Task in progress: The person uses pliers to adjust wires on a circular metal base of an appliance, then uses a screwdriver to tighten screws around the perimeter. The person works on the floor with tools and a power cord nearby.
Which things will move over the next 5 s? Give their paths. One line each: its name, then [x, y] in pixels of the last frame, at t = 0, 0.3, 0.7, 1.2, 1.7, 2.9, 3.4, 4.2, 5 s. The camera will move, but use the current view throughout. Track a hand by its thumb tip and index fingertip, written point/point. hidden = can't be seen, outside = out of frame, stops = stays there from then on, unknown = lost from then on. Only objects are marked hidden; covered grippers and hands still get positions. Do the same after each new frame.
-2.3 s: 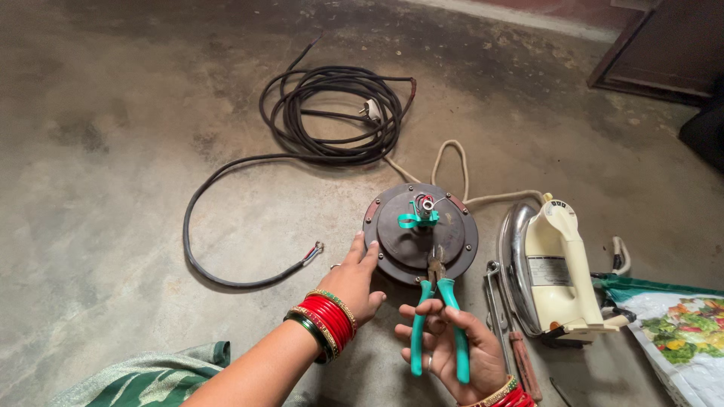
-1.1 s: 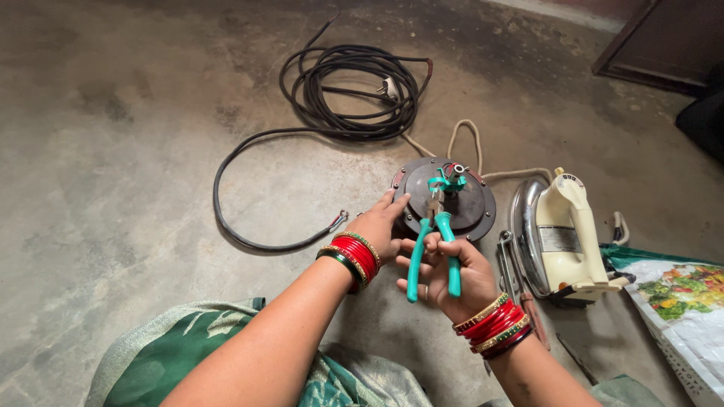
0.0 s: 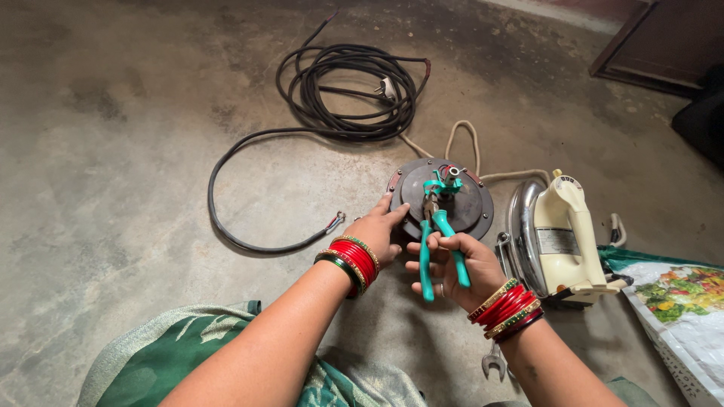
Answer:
teal-handled pliers: [438, 234] [438, 231] [442, 229] [452, 245] [471, 253] [467, 251] [462, 249] [460, 247] [450, 239]
left hand: [396, 251]/[407, 204] [392, 254]/[407, 205] [403, 250]/[407, 202] [389, 255]/[405, 203] [383, 252]/[407, 202] [386, 257]/[403, 201] [387, 257]/[403, 201] [400, 254]/[401, 201] [446, 260]/[437, 266]
right hand: [443, 239]/[434, 246] [446, 233]/[434, 239] [450, 223]/[438, 229] [464, 240]/[450, 247] [483, 251]/[471, 254] [487, 258]/[472, 261] [483, 241]/[465, 257] [476, 235]/[463, 259] [464, 228]/[454, 253]

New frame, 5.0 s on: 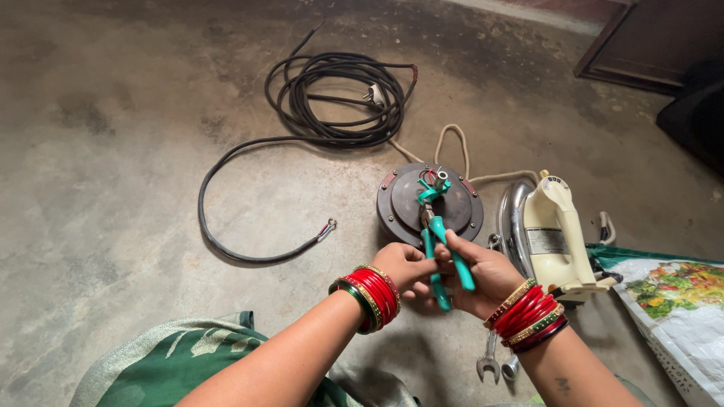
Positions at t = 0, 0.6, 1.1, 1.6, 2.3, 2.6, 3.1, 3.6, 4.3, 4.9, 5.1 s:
teal-handled pliers: [439, 244] [425, 247] [430, 246] [455, 255] [450, 251] [445, 247] [447, 244] [452, 246] [484, 249] [454, 253] [451, 251]
left hand: [437, 264]/[429, 271] [417, 274]/[407, 249] [429, 269]/[425, 255] [396, 256]/[394, 217] [389, 254]/[398, 216] [386, 256]/[398, 216] [385, 256]/[397, 215] [385, 261]/[396, 213] [379, 267]/[395, 212] [384, 270]/[393, 211] [389, 258]/[393, 210]
right hand: [453, 233]/[444, 258] [427, 254]/[429, 275] [444, 245]/[436, 262] [482, 241]/[484, 272] [477, 234]/[482, 264] [471, 229]/[473, 260] [473, 229]/[480, 260] [475, 231]/[485, 259] [504, 233]/[517, 260] [475, 253]/[463, 264] [468, 255]/[456, 264]

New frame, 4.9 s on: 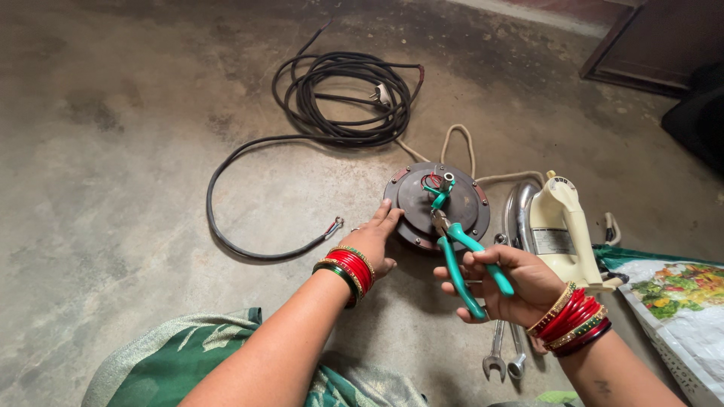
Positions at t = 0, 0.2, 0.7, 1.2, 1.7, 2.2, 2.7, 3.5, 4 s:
teal-handled pliers: [460, 251] [457, 249] [438, 223] [442, 230] [461, 240] [462, 239] [443, 228] [487, 241] [487, 243]
left hand: [390, 267]/[399, 210] [394, 256]/[399, 208] [399, 253]/[401, 211] [400, 251]/[405, 213] [398, 253]/[405, 213] [398, 255]/[406, 214] [390, 262]/[403, 212] [393, 262]/[407, 211] [397, 259]/[405, 211]
right hand: [481, 252]/[469, 262] [474, 253]/[462, 262] [451, 224]/[440, 230] [452, 231]/[442, 239] [474, 238]/[466, 254] [473, 237]/[466, 251] [436, 226]/[429, 237] [489, 237]/[479, 259] [496, 239]/[478, 259]

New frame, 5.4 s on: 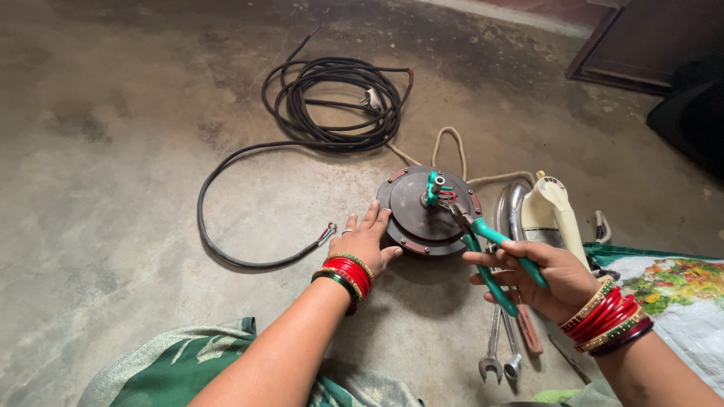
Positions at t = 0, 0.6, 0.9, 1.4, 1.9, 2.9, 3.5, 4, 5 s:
teal-handled pliers: [483, 244] [494, 239] [492, 233] [490, 237] [487, 245] [485, 251] [436, 223] [475, 257] [434, 229]
left hand: [399, 252]/[386, 209] [389, 226]/[378, 187] [420, 258]/[405, 207] [381, 229]/[384, 207] [391, 232]/[382, 201] stops
right hand: [513, 242]/[494, 253] [513, 238]/[497, 254] [514, 233]/[502, 246] [517, 235]/[494, 249] [516, 245]/[490, 259] [509, 253]/[499, 268] [450, 226]/[453, 247] [494, 279]/[471, 280] [460, 229]/[451, 247]

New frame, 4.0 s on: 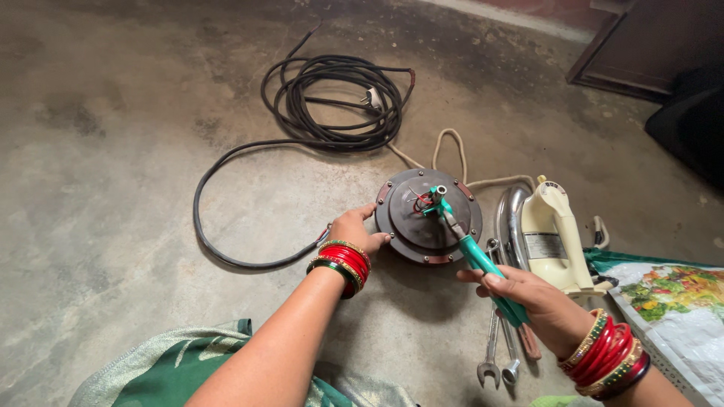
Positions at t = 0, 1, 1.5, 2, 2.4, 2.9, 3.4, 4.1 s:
teal-handled pliers: [477, 258] [439, 230] [403, 245] [383, 237] [325, 201] [323, 215] [307, 227] [307, 227]
reddish-handled screwdriver: [525, 330] [525, 330] [525, 330] [525, 330] [525, 330] [525, 330] [527, 309] [566, 239]
left hand: [387, 238]/[372, 204] [389, 235]/[376, 203] [380, 214]/[367, 193] [405, 220]/[399, 238] [339, 223]/[312, 198] [337, 228]/[310, 202] [364, 223]/[343, 191] [408, 252]/[385, 211]
right hand: [491, 278]/[468, 279] [457, 227]/[449, 246] [404, 259]/[393, 270] [385, 240]/[386, 255] [409, 282]/[412, 277] [522, 292]/[522, 283] [512, 305]/[522, 307] [565, 204]/[576, 193]

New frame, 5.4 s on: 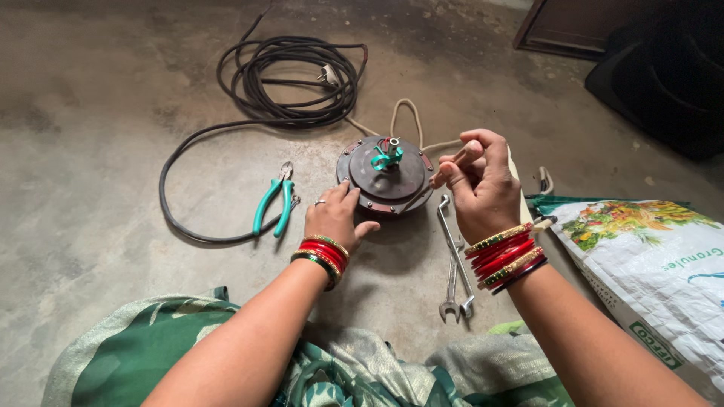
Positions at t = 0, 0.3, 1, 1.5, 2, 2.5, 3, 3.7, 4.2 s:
reddish-handled screwdriver: [438, 179] [440, 170] [396, 172] [375, 182] [363, 184] [374, 183] [430, 172] [423, 170] [408, 167]
left hand: [375, 227]/[354, 191] [370, 211]/[355, 188] [369, 209]/[350, 184] [371, 214]/[351, 172] [372, 226]/[356, 170] [359, 205]/[345, 171] [342, 184]/[345, 163] [367, 217]/[348, 173] [365, 218]/[353, 183]
right hand: [446, 162]/[466, 137] [456, 160]/[475, 139] [428, 164]/[447, 140] [432, 166]/[455, 150] [424, 173]/[449, 154] [423, 174]/[447, 155] [415, 165]/[441, 150] [418, 179]/[442, 165] [417, 181]/[442, 165]

